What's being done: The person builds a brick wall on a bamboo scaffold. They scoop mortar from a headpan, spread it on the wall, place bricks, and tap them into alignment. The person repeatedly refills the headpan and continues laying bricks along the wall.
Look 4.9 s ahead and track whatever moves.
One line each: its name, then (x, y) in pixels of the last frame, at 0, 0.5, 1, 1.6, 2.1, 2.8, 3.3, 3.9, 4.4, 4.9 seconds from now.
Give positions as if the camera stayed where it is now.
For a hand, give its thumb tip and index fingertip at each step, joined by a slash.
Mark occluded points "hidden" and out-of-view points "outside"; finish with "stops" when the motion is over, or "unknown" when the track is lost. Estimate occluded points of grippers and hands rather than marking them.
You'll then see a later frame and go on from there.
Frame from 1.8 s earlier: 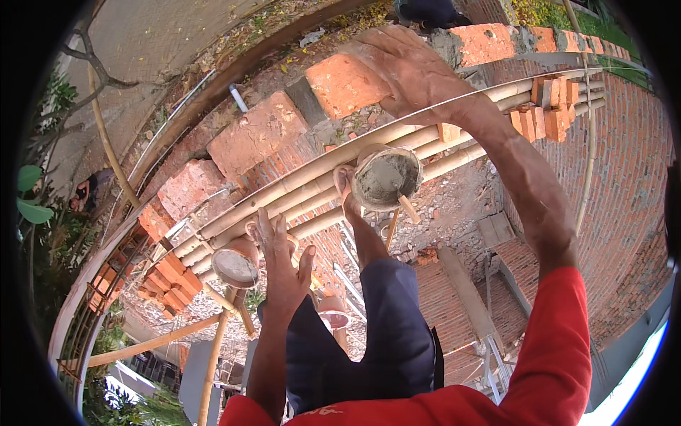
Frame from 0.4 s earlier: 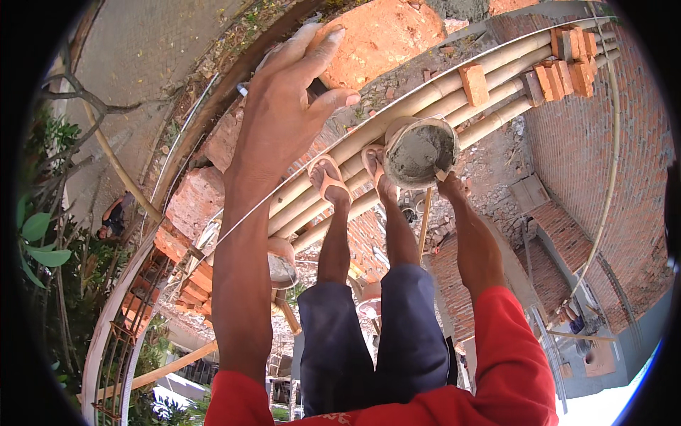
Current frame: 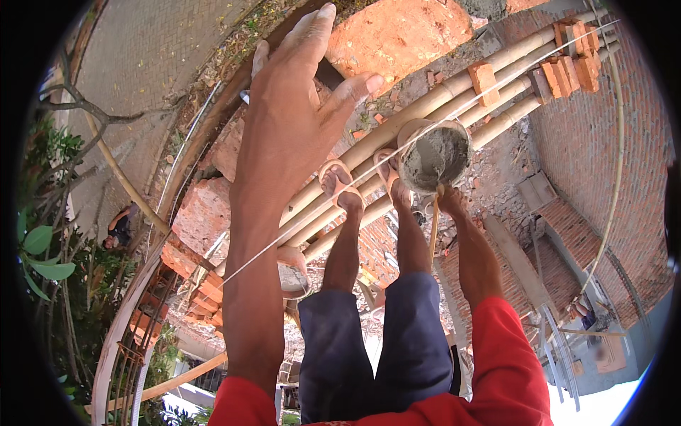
steel trowel with wooden handle: (438, 179) (508, 204) (469, 101) hidden (293, 15) (199, 114) (161, 179) (154, 197) (138, 229) (185, 272)
left hand: (377, 90)/(332, 21) (378, 95)/(331, 45) (386, 96)/(339, 44) (336, 307)/(353, 275) (333, 300)/(343, 268) (332, 296)/(339, 267) (337, 297)/(344, 266) (314, 273)/(312, 240) (240, 256)/(235, 228) (253, 234)/(251, 198)
right hand: (437, 196)/(446, 185) (477, 253)/(490, 245) (465, 181)/(494, 160) (649, 140)/(653, 137) outside (271, 43)/(291, 22) (209, 99)/(226, 68) (195, 107)/(218, 75) (207, 127)/(234, 87) (400, 285)/(383, 237)

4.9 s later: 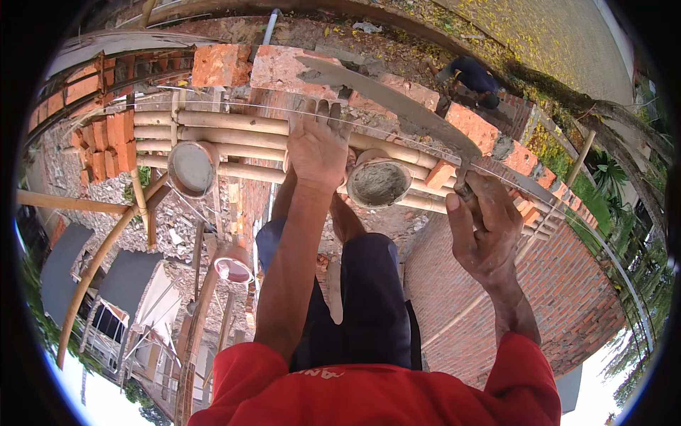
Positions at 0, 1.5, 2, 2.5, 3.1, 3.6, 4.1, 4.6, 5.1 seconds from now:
steel trowel with wooden handle: (426, 119) (370, 152) (388, 155) (366, 146) (378, 150) (386, 129) (422, 158) (448, 182) (419, 121)
left hand: (289, 113)/(319, 95) (319, 92)/(306, 71) (347, 90)/(345, 64) (377, 47)/(364, 65) (362, 79)/(358, 62) (366, 66)/(367, 44) (364, 60)/(347, 36) (437, 101)/(442, 67) (459, 119)/(474, 92)
right hand: (451, 197)/(461, 179) (349, 198)/(356, 201) (356, 208)/(370, 203) (344, 199)/(353, 197) (384, 195)/(396, 188) (390, 166)/(402, 153) (470, 190)/(477, 185) (439, 213)/(437, 211) (389, 126)/(380, 122)

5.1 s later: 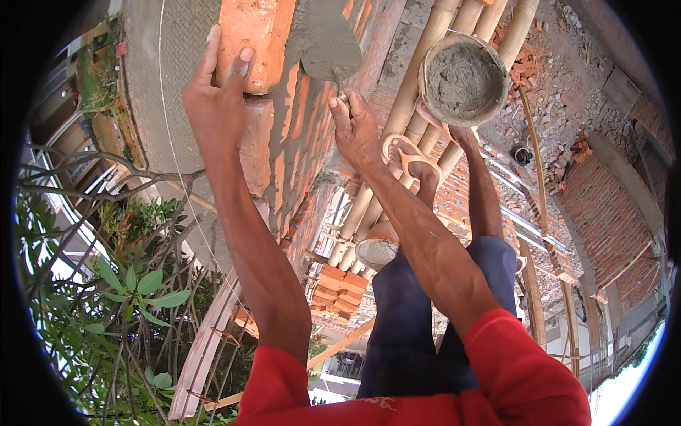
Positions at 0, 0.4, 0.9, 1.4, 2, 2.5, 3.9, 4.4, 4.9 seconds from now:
steel trowel with wooden handle: (330, 48) (318, 124) (331, 92) (386, 61) (289, 189) (284, 183) (490, 126) (460, 102) (506, 112)
bucket of dark mortar: (463, 80) (463, 80) (463, 80) (463, 80) (463, 80) (463, 80) (483, 95) (456, 69) (455, 70)
left hand: (252, 47)/(219, 33) (197, 57)/(205, 52) (212, 69)/(233, 66) (226, 96)/(219, 80) (247, 55)/(218, 45) (247, 55)/(216, 46) (466, 81)/(462, 66) (426, 44)/(418, 32) (361, 122)/(355, 115)
right hand: (331, 99)/(337, 100) (321, 184)/(331, 180) (333, 164)/(348, 148) (401, 122)/(396, 132) (317, 204)/(301, 228) (331, 195)/(307, 230) (491, 133)/(496, 140) (473, 111)/(477, 128) (530, 136)/(543, 145)

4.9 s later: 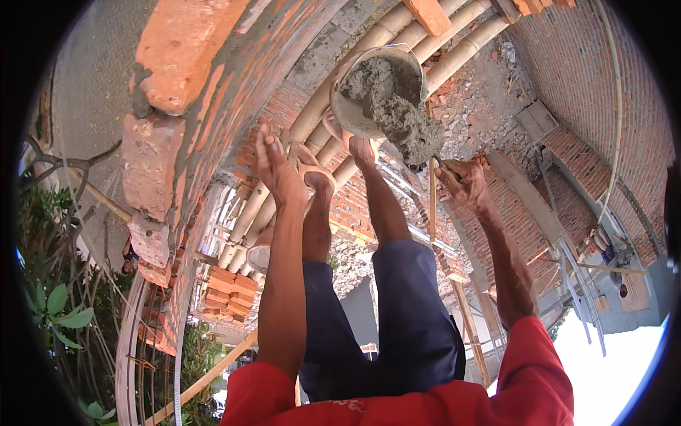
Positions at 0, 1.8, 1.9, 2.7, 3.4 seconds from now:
steel trowel with wooden handle: (418, 144) (180, 286) (179, 285) (188, 274) (264, 179)
left hand: (269, 137)/(263, 126) (184, 266)/(171, 256) (182, 268)/(168, 258) (181, 288)/(170, 283) (196, 270)/(199, 246)
right hand: (437, 170)/(448, 178) (193, 285)/(206, 305) (194, 285)/(207, 305) (205, 300)/(228, 292) (317, 259)/(331, 236)

